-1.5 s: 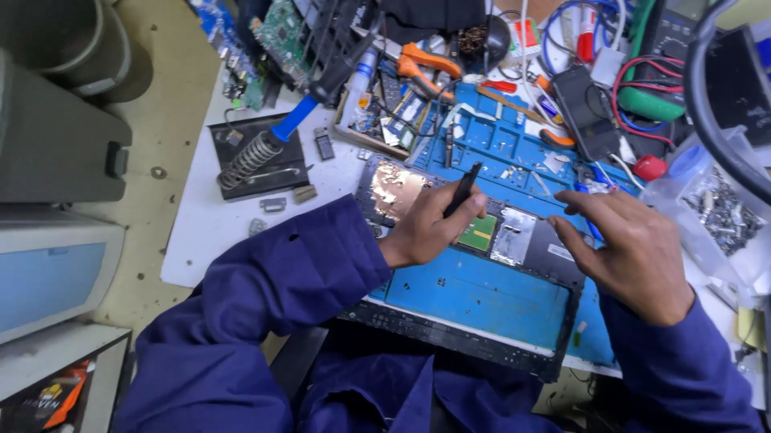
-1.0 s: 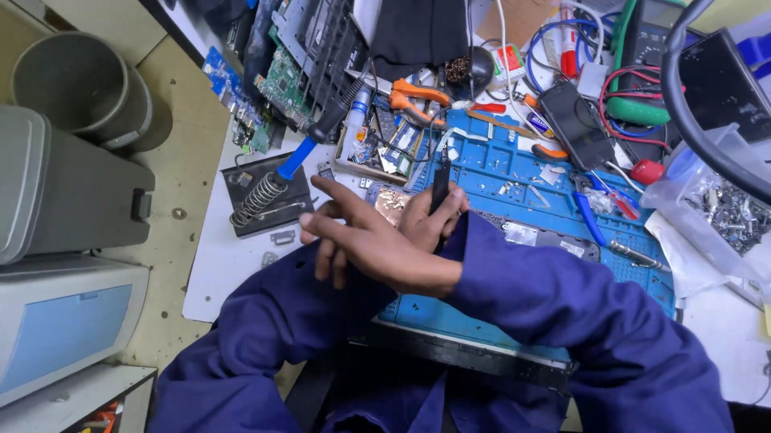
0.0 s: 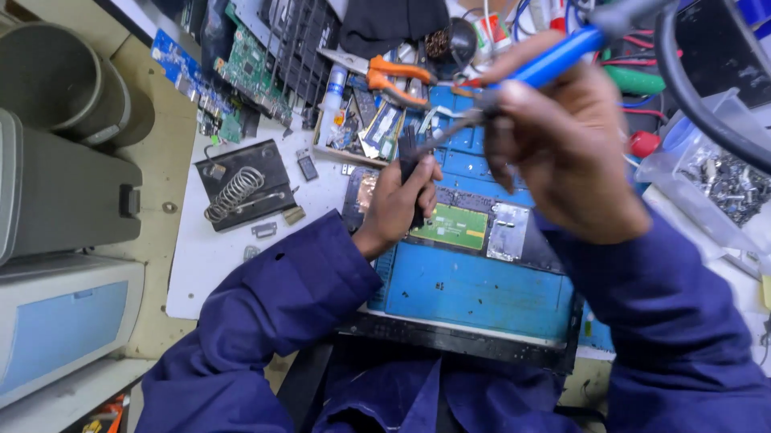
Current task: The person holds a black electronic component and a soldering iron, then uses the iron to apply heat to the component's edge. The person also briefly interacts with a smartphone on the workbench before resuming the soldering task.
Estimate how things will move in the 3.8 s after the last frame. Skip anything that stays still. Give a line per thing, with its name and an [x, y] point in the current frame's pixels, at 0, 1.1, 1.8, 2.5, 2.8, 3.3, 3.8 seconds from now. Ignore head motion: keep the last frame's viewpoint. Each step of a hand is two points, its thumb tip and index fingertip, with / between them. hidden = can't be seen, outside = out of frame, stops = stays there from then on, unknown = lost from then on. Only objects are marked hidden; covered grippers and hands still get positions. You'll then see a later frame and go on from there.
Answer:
blue-handled soldering iron: [548, 65] [580, 229] [575, 231] stops
long black plastic piece: [411, 172] [428, 174] stops
left hand: [430, 161]/[436, 182] [444, 175]/[456, 182] stops
right hand: [504, 93]/[496, 79] [549, 239]/[553, 228] [548, 250]/[548, 239] stops

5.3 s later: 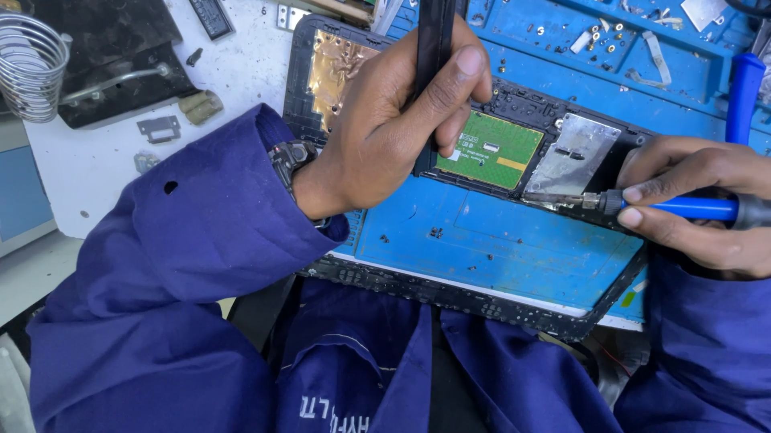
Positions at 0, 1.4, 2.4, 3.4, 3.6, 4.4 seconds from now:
blue-handled soldering iron: [683, 207] [687, 210] [682, 219] [682, 213] [684, 212] [726, 209]
long black plastic piece: [432, 63] [433, 63] [429, 63] [430, 63] [431, 62] [459, 105]
left hand: [460, 83]/[490, 93] [461, 83]/[491, 93] [460, 82]/[486, 96] [459, 77]/[488, 91] [459, 79]/[488, 89] [514, 135]/[519, 128]
right hand: [624, 216]/[631, 200] [630, 219]/[636, 202] [627, 235]/[626, 211] [628, 224]/[629, 207] [629, 225]/[632, 204] [661, 204]/[680, 196]

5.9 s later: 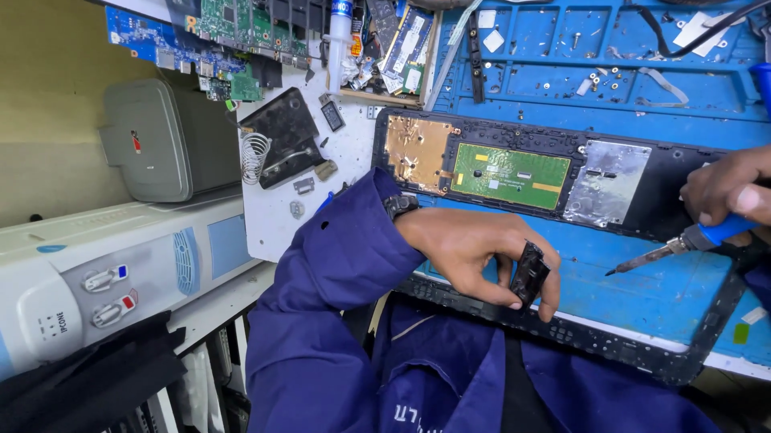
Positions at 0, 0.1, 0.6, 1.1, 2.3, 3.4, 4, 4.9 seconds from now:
blue-handled soldering iron: [725, 227] [724, 228] [741, 197] [740, 192] [731, 201] [727, 208] stops
long black plastic piece: [529, 273] [527, 268] [522, 179] stops
left hand: [524, 303]/[550, 315] [526, 293]/[541, 308] [549, 217]/[564, 193] [551, 222]/[557, 190] [548, 223]/[554, 190] [547, 223]/[557, 193] stops
right hand: [727, 194]/[702, 220] [725, 194]/[702, 219] [687, 218]/[687, 198] [677, 211]/[689, 195] [670, 225]/[668, 209] [674, 232]/[661, 204] [694, 238]/[658, 206] [670, 239]/[653, 209]

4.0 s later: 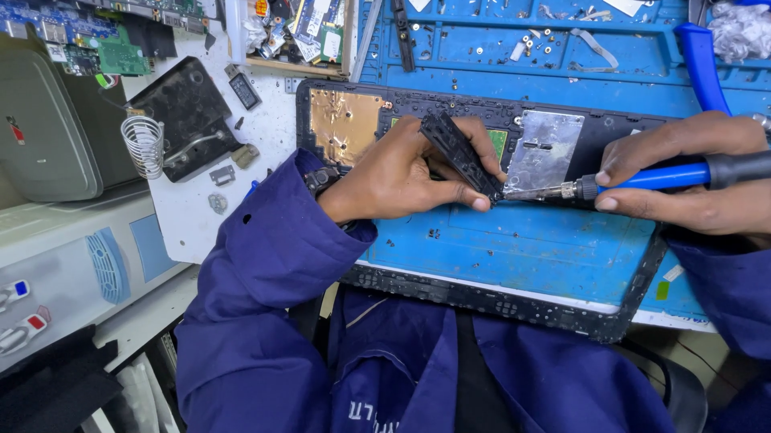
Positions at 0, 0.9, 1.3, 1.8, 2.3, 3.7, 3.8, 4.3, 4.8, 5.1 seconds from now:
blue-handled soldering iron: [658, 178] [655, 179] [655, 180] [680, 162] [668, 171] [662, 176] [662, 177] [681, 166] [679, 167] [686, 166]
long black plastic piece: [461, 156] [460, 158] [460, 156] [456, 152] [456, 155] [457, 156] [457, 157] [452, 152] [445, 168] [445, 172]
right hand: [628, 207]/[595, 177] [607, 210]/[591, 180] [606, 206]/[592, 180] [627, 179]/[626, 158] [616, 188]/[615, 169] [611, 195]/[608, 176] [611, 196]/[604, 176] [623, 182]/[625, 174] [625, 195]/[633, 162] [631, 177]/[643, 162]

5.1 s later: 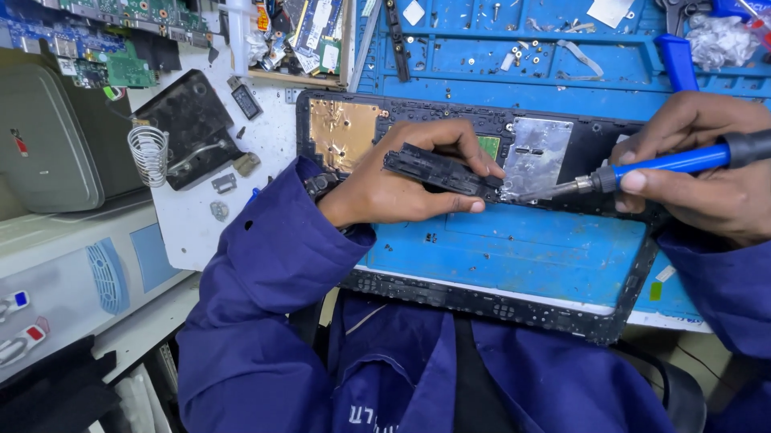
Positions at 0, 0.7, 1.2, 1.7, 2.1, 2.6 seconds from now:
blue-handled soldering iron: [671, 165] [645, 174] [675, 148] [644, 163] [637, 165] [634, 168]
left hand: [482, 208]/[482, 172] [480, 198]/[477, 178] [481, 203]/[465, 184] [474, 206]/[469, 183] [474, 206]/[469, 184] [473, 209]/[467, 189]
right hand: [620, 176]/[631, 162] [642, 184]/[625, 164] [687, 168]/[658, 131] [637, 167]/[615, 145] [615, 167]/[596, 150] [629, 179]/[605, 147]

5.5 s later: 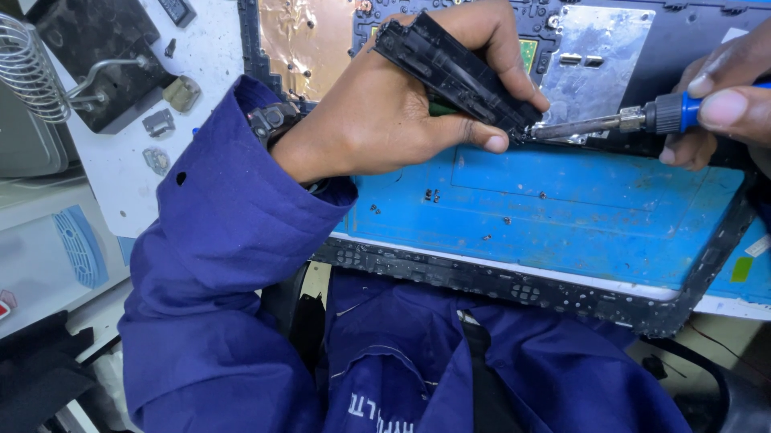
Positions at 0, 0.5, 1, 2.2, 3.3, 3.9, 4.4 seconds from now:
left hand: [516, 141]/[512, 97] [523, 146]/[520, 101] [526, 152]/[524, 103] [529, 145]/[527, 106] stops

